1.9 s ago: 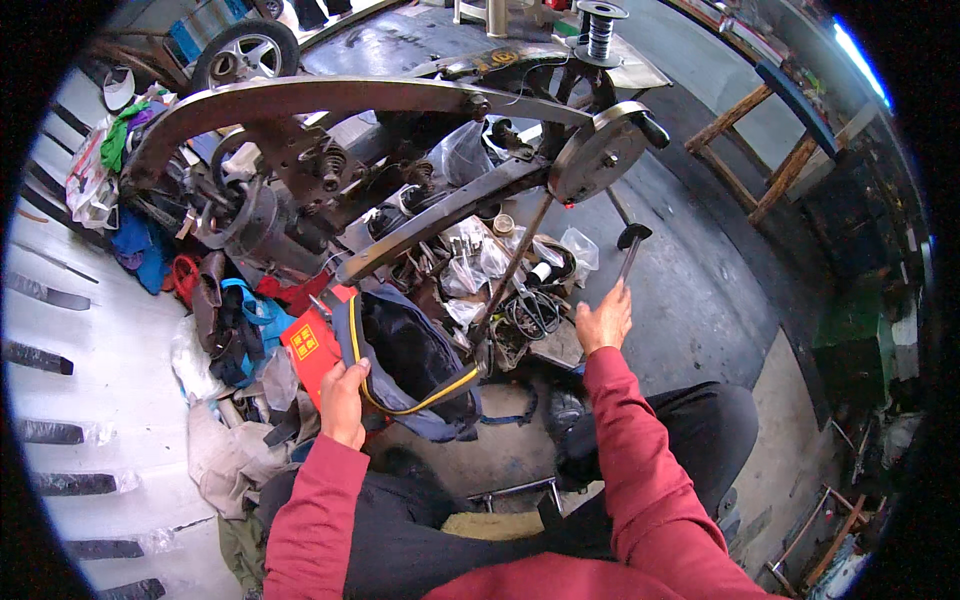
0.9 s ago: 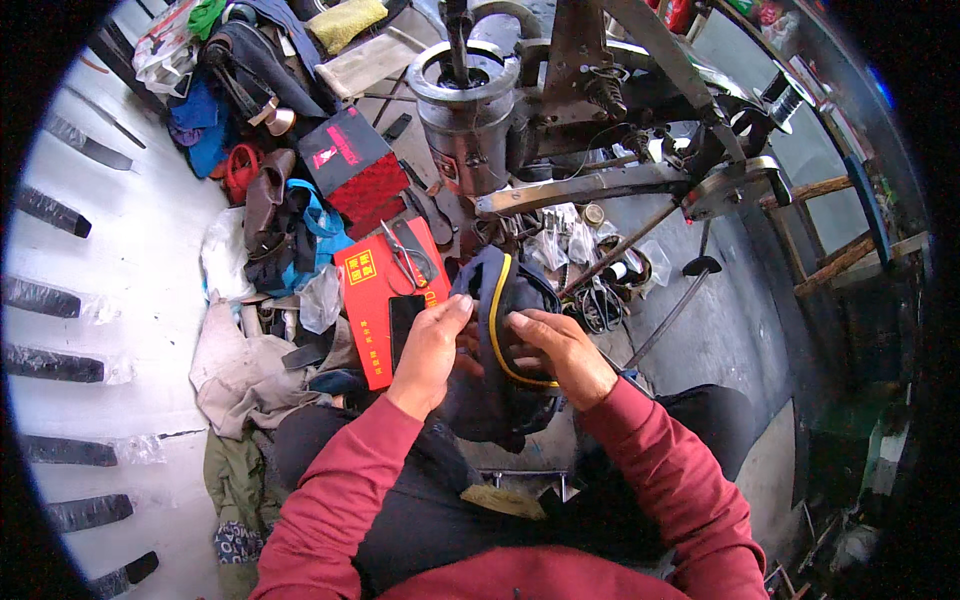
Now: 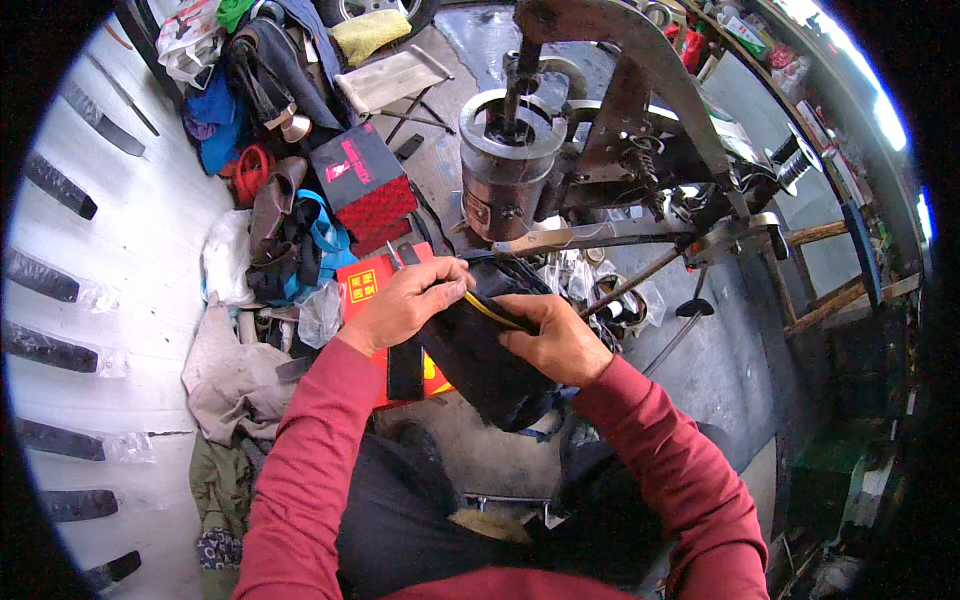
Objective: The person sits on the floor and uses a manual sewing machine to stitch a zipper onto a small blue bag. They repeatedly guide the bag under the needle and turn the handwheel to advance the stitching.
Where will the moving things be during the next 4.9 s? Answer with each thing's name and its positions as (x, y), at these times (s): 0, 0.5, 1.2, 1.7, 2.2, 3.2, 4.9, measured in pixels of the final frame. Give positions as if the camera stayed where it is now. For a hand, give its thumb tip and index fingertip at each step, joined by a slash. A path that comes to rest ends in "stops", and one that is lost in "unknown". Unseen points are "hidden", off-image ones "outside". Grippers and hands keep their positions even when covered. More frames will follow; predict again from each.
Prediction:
small navy bag with yellow zipper trim: (487, 345) (473, 352) (469, 350) (476, 346) (472, 345) (466, 345) (505, 319)
left hand: (463, 289)/(462, 291) (441, 302)/(434, 296) (443, 304)/(438, 292) (444, 301)/(450, 262) (443, 306)/(456, 265) (438, 320)/(443, 307) (466, 234)/(477, 228)
right hand: (506, 342)/(487, 316) (554, 314)/(542, 297) (710, 184)/(685, 195) (854, 250)/(845, 291) (865, 319)/(854, 347) (585, 348)/(584, 307) (672, 206)/(664, 172)

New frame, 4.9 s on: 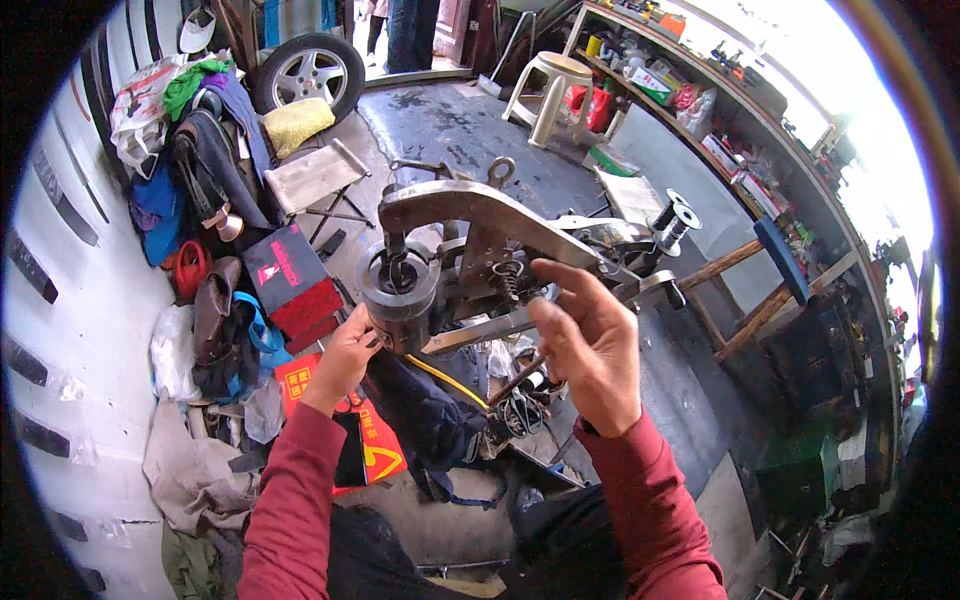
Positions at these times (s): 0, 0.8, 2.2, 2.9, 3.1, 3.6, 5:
left hand: (385, 336)/(394, 330) (393, 341)/(402, 326) (390, 300)/(404, 307) (390, 298)/(408, 297) (392, 299)/(409, 300) (392, 300)/(409, 305) (392, 297)/(411, 295)
right hand: (545, 305)/(540, 273) (563, 261)/(539, 286) (777, 285)/(776, 317) (764, 291)/(768, 317) (747, 286)/(744, 302) (679, 384)/(705, 347) (524, 280)/(525, 263)

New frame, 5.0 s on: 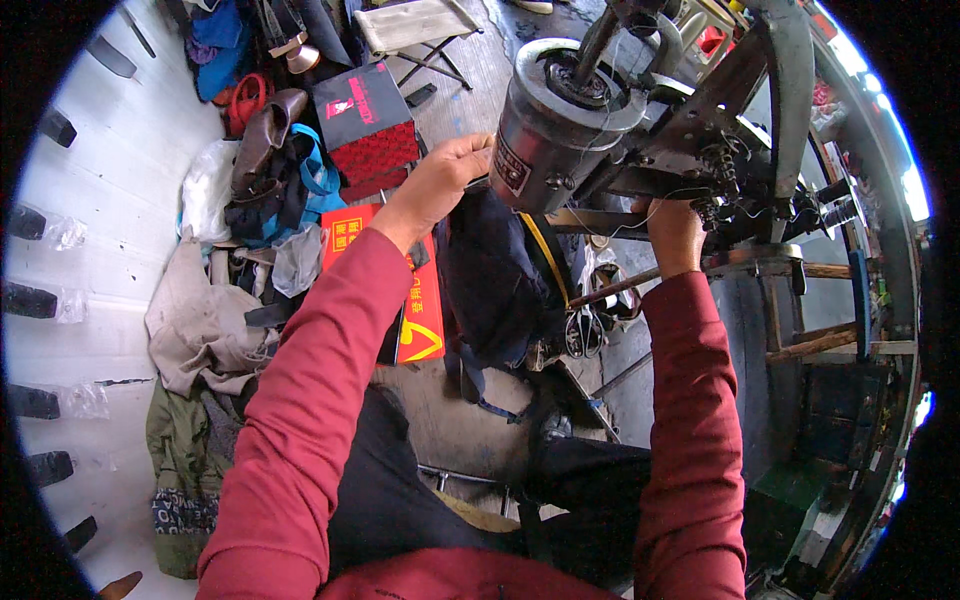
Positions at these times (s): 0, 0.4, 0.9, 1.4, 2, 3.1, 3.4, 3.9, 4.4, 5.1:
left hand: (501, 146)/(523, 154) (502, 156)/(517, 164) (497, 175)/(516, 168) (497, 186)/(515, 175) (453, 232)/(453, 215) (470, 292)/(465, 291) (472, 292)/(465, 294) (473, 296)/(465, 294) stops
right hand: (645, 187)/(650, 169) (677, 293)/(672, 300) (788, 284)/(794, 274) (711, 290)/(722, 292) (521, 255)/(502, 263) (494, 266)/(485, 269) (483, 266)/(476, 264) (501, 273)/(500, 279) (503, 263)/(491, 275) (506, 266)/(515, 273)

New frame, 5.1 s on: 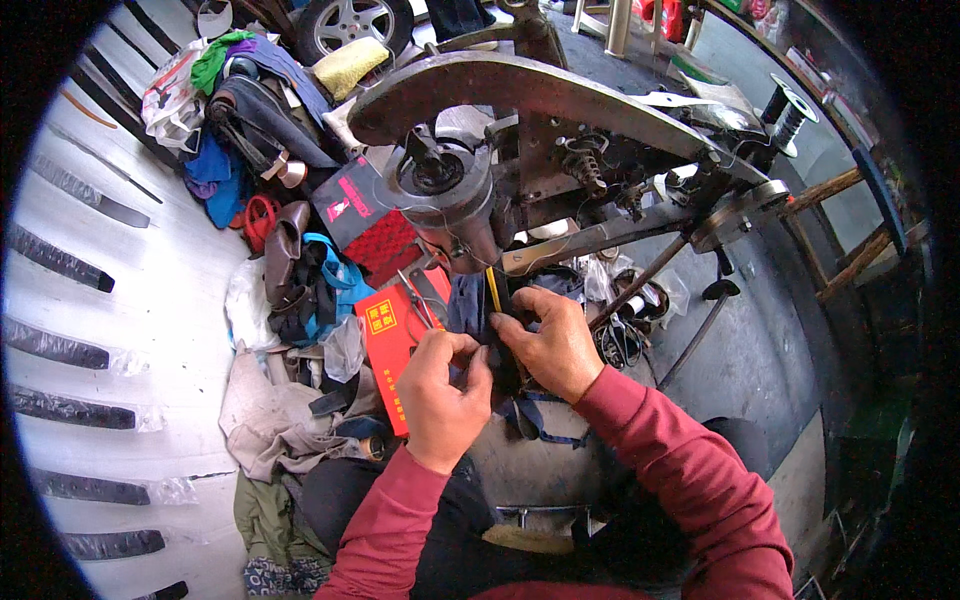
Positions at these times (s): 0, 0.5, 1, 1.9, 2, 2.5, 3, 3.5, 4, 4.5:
small navy bag with yellow zipper trim: (487, 318) (483, 320) (481, 339) (471, 334) (470, 332) (457, 331) (456, 334) (450, 338) (463, 334) (463, 332)
left hand: (478, 353)/(471, 350) (491, 355)/(483, 354) (546, 408)/(547, 401) (494, 355)/(521, 340) (490, 352)/(520, 336) (482, 334)/(502, 334) (467, 317)/(501, 307) (471, 318)/(496, 310) (467, 317)/(482, 304) (466, 319)/(484, 313)
right hand: (501, 312)/(514, 315) (495, 320)/(511, 336) (495, 319)/(508, 340) (502, 331)/(510, 344) (500, 332)/(507, 342) (498, 329)/(504, 340) (491, 331)/(487, 327) (490, 335)/(492, 336) (578, 261)/(565, 278) (590, 287)/(590, 274)

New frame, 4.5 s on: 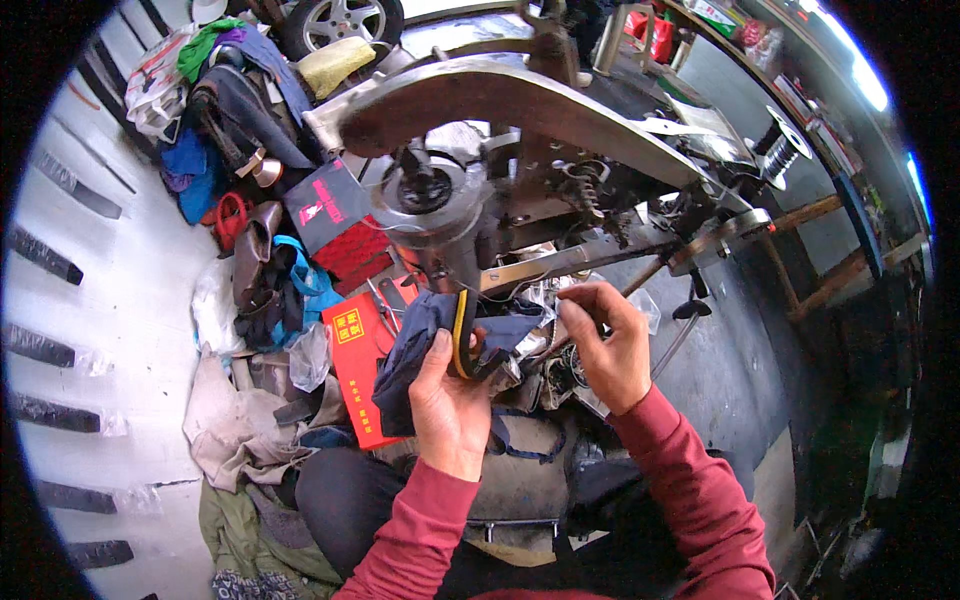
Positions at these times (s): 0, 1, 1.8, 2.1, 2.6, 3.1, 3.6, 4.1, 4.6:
right hand: (567, 308)/(567, 294) (518, 282)/(520, 265) (683, 290)/(689, 295) (741, 250)/(739, 242) (697, 273)/(693, 272) (699, 281)/(693, 275) (711, 272)/(708, 270) (744, 253)/(738, 255) (745, 241)/(743, 233)

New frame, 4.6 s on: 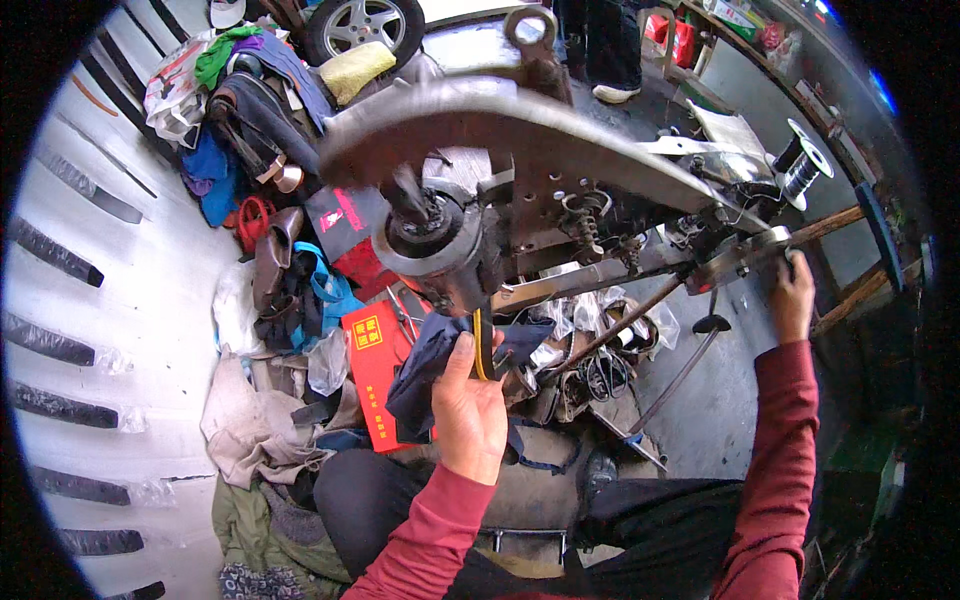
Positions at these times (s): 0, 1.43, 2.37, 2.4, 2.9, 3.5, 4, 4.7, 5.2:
left hand: (461, 340)/(477, 329) (460, 330)/(477, 323) (460, 329)/(474, 319) (460, 329)/(475, 319) (459, 332)/(475, 323) (459, 327)/(474, 318) (459, 322)/(476, 313) (457, 327)/(483, 316) (477, 387)/(487, 389)
right hand: (765, 258)/(763, 250) (701, 304)/(698, 304) (711, 302)/(707, 297) (733, 289)/(727, 285) (749, 281)/(743, 276) (775, 256)/(774, 255) (776, 257)/(778, 255) (499, 340)/(500, 323) (474, 329)/(464, 326)

